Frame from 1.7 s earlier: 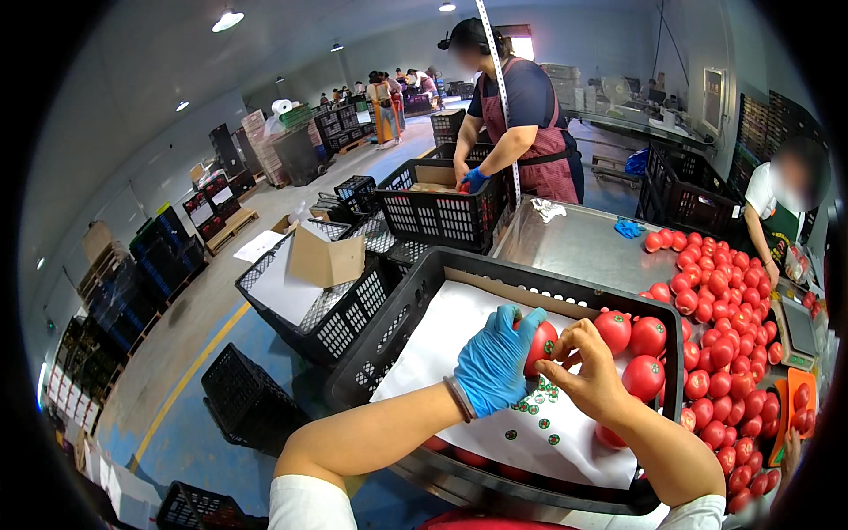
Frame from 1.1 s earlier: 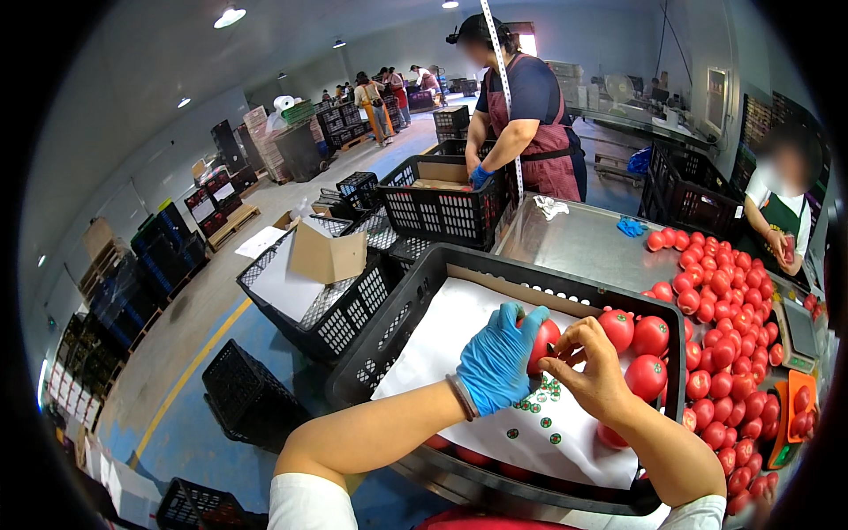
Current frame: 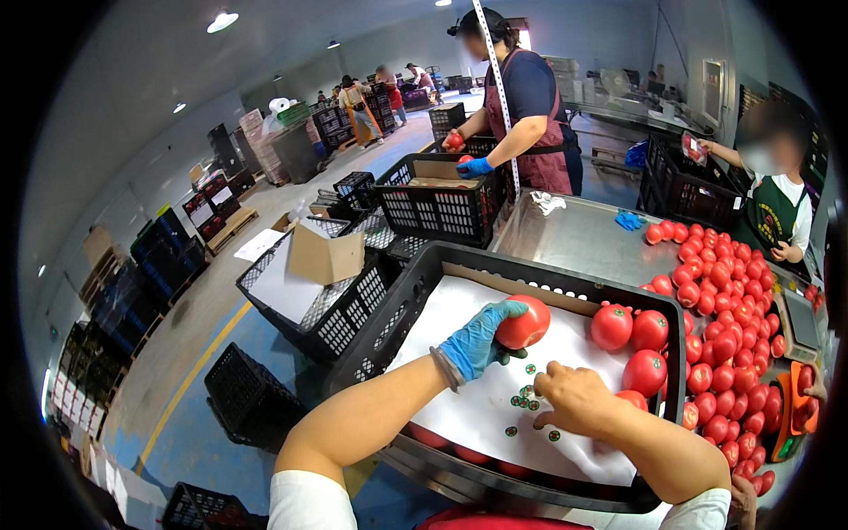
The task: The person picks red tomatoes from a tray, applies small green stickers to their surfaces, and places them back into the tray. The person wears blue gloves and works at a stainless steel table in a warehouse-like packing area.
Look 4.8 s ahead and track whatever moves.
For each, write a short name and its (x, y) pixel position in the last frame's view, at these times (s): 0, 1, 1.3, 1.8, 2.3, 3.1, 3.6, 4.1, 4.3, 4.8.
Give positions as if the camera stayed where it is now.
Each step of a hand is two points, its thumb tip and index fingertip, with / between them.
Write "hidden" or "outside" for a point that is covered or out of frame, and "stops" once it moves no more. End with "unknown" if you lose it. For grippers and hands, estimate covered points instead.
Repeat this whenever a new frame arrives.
red tomato: (522, 322) (530, 330) (582, 310) (707, 373) (723, 374) hidden hidden hidden hidden hidden
red tomato: (631, 404) (631, 404) (631, 404) (631, 404) (631, 404) (623, 417) (626, 389) (562, 340) (566, 341) (552, 364)
left hand: (517, 304)/(525, 313) (501, 293)/(531, 334) (524, 306)/(544, 352) (529, 349)/(537, 367) (532, 352)/(534, 372) (610, 445)/(644, 399) (599, 448)/(623, 393) (558, 371)/(546, 320) (563, 376)/(550, 317) (554, 384)/(550, 342)
right hand: (541, 418)/(544, 391) (557, 318)/(536, 332) (585, 303)/(576, 293) (724, 359)/(709, 360) (735, 367)/(724, 370) (573, 318)/(567, 315) (582, 318)/(581, 321) (573, 339)/(567, 322) (574, 350)/(570, 324) (556, 381)/(563, 347)

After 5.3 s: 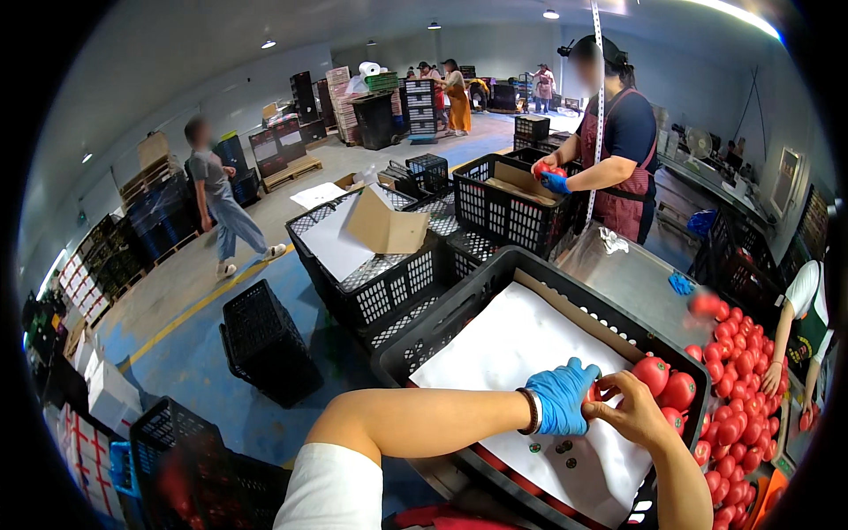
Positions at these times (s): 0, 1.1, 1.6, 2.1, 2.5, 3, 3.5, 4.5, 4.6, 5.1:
left hand: (587, 416)/(589, 380) (587, 417)/(589, 382) (589, 418)/(590, 383) (587, 422)/(588, 384) (588, 422)/(588, 385) (586, 426)/(587, 385) (587, 426)/(588, 386) (585, 429)/(589, 385) stops

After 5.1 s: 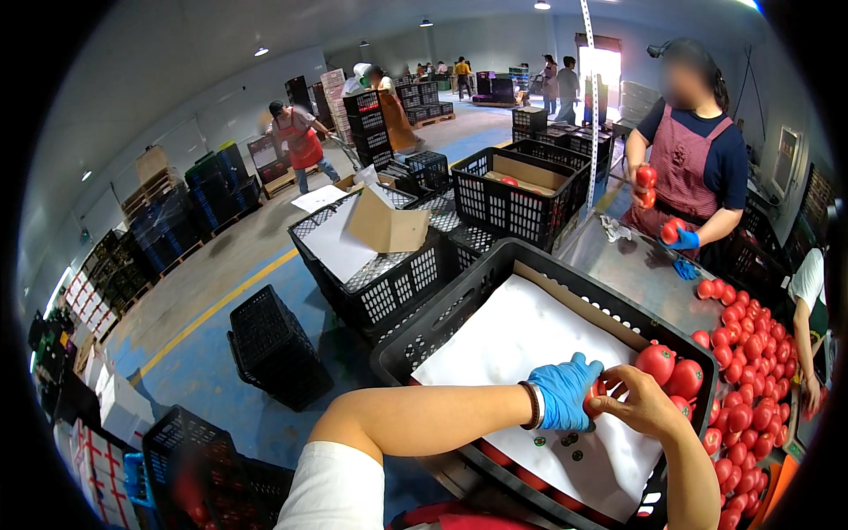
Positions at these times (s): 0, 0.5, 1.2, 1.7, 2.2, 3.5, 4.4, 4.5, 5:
red tomato: (594, 396) (594, 397) (594, 397) (595, 397) (593, 399) (618, 357) stops

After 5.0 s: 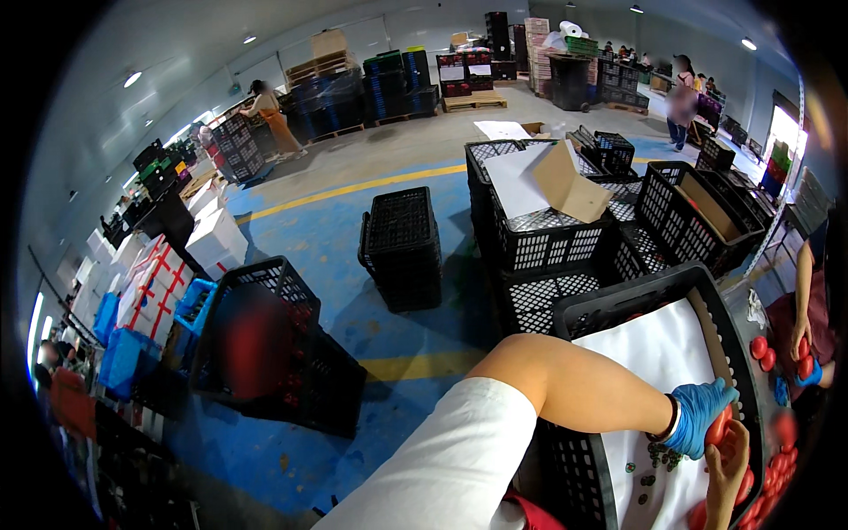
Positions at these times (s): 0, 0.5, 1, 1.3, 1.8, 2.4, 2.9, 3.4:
red tomato: (718, 424) (718, 425) (708, 427) (706, 422) (708, 410) (711, 415) stops
left hand: (687, 452)/(726, 393) (687, 451)/(725, 394) (687, 453)/(728, 398) (682, 449)/(725, 392) (732, 369)/(717, 410) (730, 381)/(721, 405) (723, 388)/(715, 411) (722, 389)/(713, 410)
right hand: (711, 447)/(733, 419) (710, 447)/(732, 420) (693, 454)/(720, 425) (692, 450)/(715, 425) (700, 442)/(728, 407) (694, 442)/(733, 413) (705, 441)/(720, 436) (708, 439)/(717, 437)

